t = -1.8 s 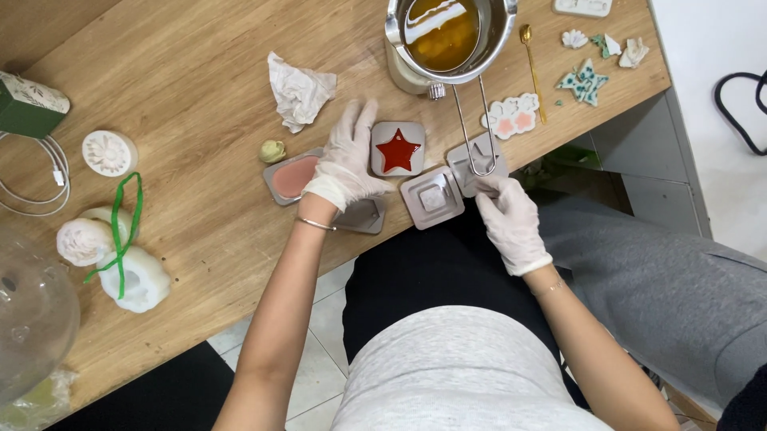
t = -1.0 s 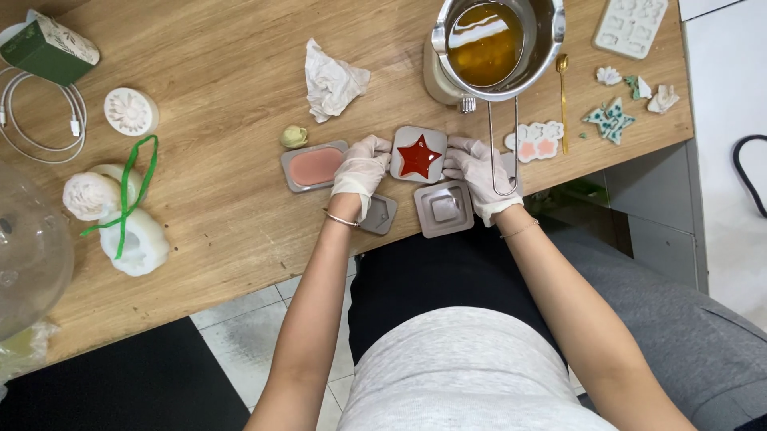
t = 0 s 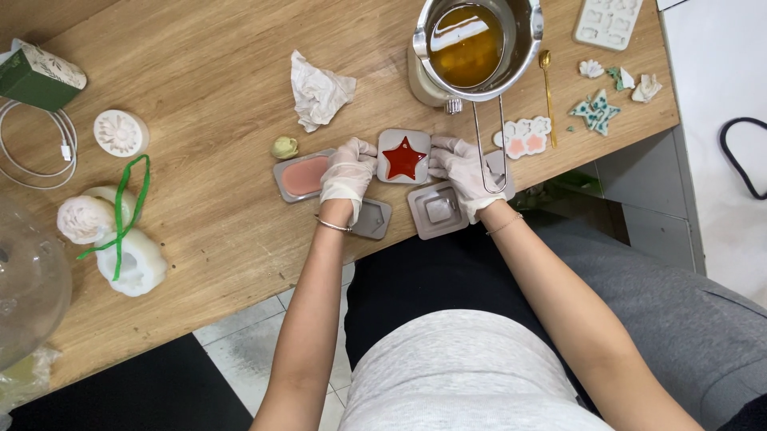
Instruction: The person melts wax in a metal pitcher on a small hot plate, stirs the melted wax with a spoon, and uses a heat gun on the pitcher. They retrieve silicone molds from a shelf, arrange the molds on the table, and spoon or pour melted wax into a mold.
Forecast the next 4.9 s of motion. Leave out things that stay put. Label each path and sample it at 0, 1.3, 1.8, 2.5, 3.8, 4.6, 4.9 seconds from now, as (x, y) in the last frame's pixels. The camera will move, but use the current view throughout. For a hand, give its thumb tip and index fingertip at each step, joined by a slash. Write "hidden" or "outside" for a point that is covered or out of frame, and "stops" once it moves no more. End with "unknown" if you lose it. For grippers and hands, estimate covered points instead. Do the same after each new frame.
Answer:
metal pitcher with wire handle: (477, 38) (481, 41) (481, 42) (477, 52) (505, 51) stops
long gold spoon: (549, 97) (549, 97) (549, 97) (560, 98) (542, 16) (546, 46) (548, 59)
gray mold with red wax star: (404, 157) (425, 163) stops
left hand: (375, 162)/(374, 153) (524, 159)/(502, 140) (498, 164)/(479, 150) (423, 225)/(427, 215) (497, 146)/(492, 153) stops
right hand: (435, 150)/(429, 142) (576, 179)/(562, 175) (578, 111)/(586, 109) (556, 116)/(573, 118) outside (587, 36)/(587, 39) (583, 51)/(589, 51)

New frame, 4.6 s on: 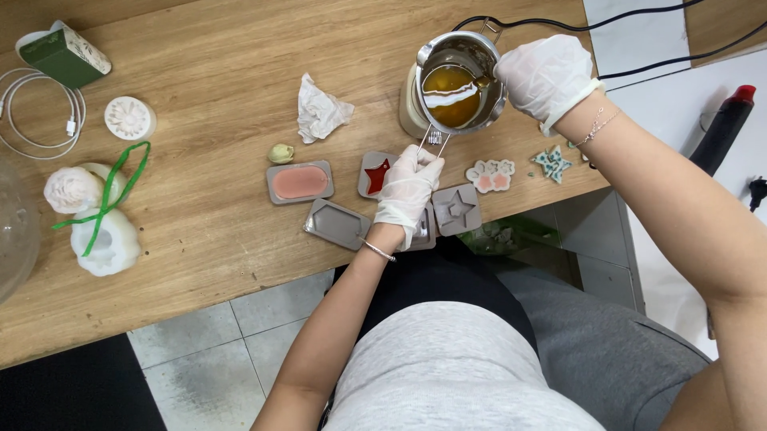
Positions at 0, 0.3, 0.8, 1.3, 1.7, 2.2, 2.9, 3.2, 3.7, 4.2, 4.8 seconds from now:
metal pitcher with wire handle: (460, 81) (461, 82) (457, 80) (455, 78) (459, 73) (492, 70) (492, 70) (492, 70) (492, 70) (492, 70) (470, 77)
long gold spoon: (491, 80) (492, 90) (489, 99) (488, 89) (485, 102) stops
black heat gun with red nozzle: (723, 132) (723, 132) (723, 132) (723, 132) (723, 132) (723, 132) (700, 100) outside outside (569, 0) (559, 92)
left hand: (442, 161)/(436, 168) (442, 161)/(436, 168) (443, 161)/(437, 167) (443, 158)/(437, 165) (445, 157)/(439, 159) (437, 155)/(416, 136) (378, 205)/(351, 195) (417, 189)/(388, 171) (423, 193)/(406, 173) (417, 181)/(413, 174) (452, 167)/(465, 160)
right hand: (523, 76)/(523, 78) (519, 87)/(524, 88) (502, 103)/(506, 97) (496, 93)/(507, 89) (492, 109)/(497, 98) (681, 102)/(653, 100) outside outside outside outside (522, 131)/(591, 73)

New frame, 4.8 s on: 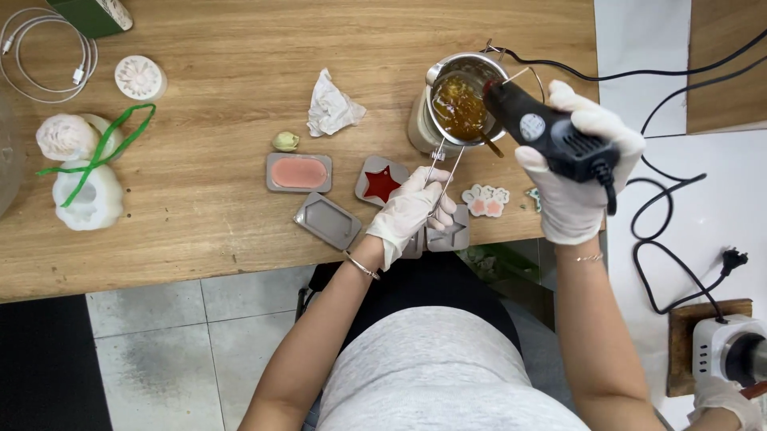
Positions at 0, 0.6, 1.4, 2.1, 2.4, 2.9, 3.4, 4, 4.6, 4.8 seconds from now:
black heat gun with red nozzle: (548, 129) (517, 140) (509, 134) (506, 133) (504, 133) (490, 132) (475, 134) (472, 133) (464, 134) (461, 138)
left hand: (438, 183)/(451, 178) (441, 185)/(452, 183) (444, 190)/(454, 187) (444, 190)/(453, 188) (444, 190)/(452, 189) (443, 190)/(453, 190) (445, 193)/(449, 189) (443, 193)/(442, 189) (430, 192)/(412, 163) (414, 185)/(396, 149)
right hand: (508, 160)/(578, 117) (480, 169)/(548, 144) (467, 163)/(533, 142) (461, 164)/(527, 140) (459, 165)/(524, 140) (447, 163)/(509, 139) (436, 169)/(490, 148) (428, 175)/(480, 152) (436, 176)/(476, 143) (426, 179)/(474, 156)

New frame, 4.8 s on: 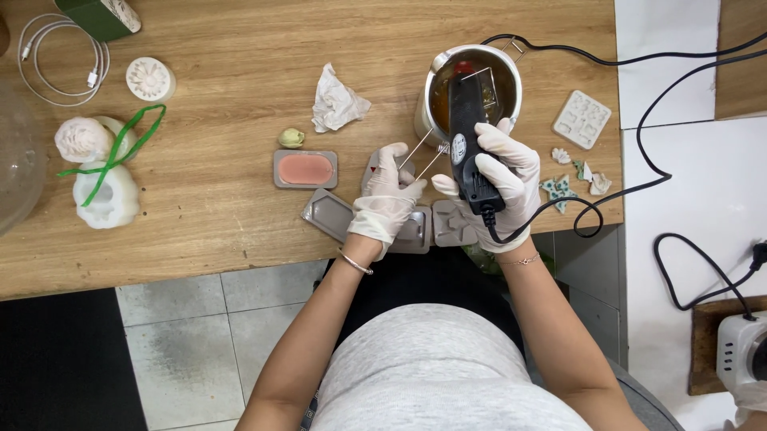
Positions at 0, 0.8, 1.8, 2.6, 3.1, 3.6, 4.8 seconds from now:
metal pitcher with wire handle: (473, 93) (474, 94) (471, 90) (474, 90) (472, 89) (473, 95) (493, 95)
black heat gun with red nozzle: (472, 138) (479, 136) (548, 103) (552, 97) (554, 93) (569, 83) (621, 78)
left hand: (424, 185)/(406, 150) (405, 171)/(395, 133) (385, 133)/(365, 86) (383, 127)/(362, 89) (380, 123)/(365, 87) (367, 93)/(354, 68) (442, 194)/(434, 182)
right hand: (435, 180)/(484, 156) (435, 179)/(485, 156) (586, 113)/(614, 112) (593, 98)/(617, 96) (610, 87)/(629, 86) (624, 68)/(647, 66) (598, 92)/(652, 57)

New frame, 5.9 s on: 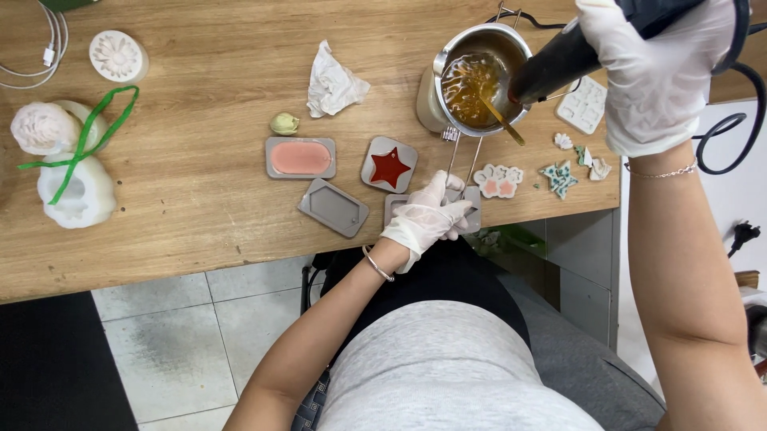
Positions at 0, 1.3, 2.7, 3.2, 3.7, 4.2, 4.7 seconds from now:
metal pitcher with wire handle: (484, 79) (463, 77) stops
long gold spoon: (499, 116) (499, 116) (499, 116) (499, 116) (430, 74) (462, 74) (498, 64)
black heat gun with red nozzle: (599, 36) (673, 132) (693, 164) (703, 155) stops
left hand: (468, 204)/(462, 191) (340, 216)/(345, 213) (344, 240)/(348, 244) (308, 214)/(312, 217) (274, 210)/(281, 211) (261, 213)/(268, 212) (284, 217)/(290, 216)
right hand: (598, 33)/(627, 9) (644, 149)/(666, 130) (680, 169)/(685, 175) (511, 139)/(531, 134) (475, 64)/(483, 57) (518, 92)/(506, 87) (523, 84)/(512, 79)

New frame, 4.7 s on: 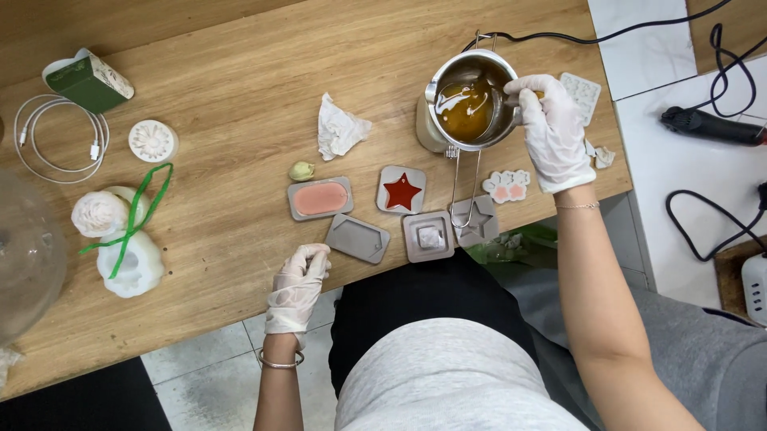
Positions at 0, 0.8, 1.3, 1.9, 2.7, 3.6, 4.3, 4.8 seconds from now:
long gold spoon: (506, 93) (503, 87) (498, 89) (494, 95) (482, 108) (474, 105) (505, 87) (502, 96)
left hand: (324, 253)/(328, 251) (349, 256)/(349, 254) (350, 256)/(350, 255) (351, 256)/(350, 254) (354, 255)/(352, 253) (353, 258)/(350, 255) (366, 243)/(363, 240) (473, 163)/(468, 173)
right hand: (524, 94)/(513, 91) (531, 91)/(517, 82) (534, 86)/(520, 79) (534, 90)/(520, 85) (506, 107)/(496, 103) (505, 101)/(493, 97) (536, 84)/(525, 82) (543, 111)/(531, 96)

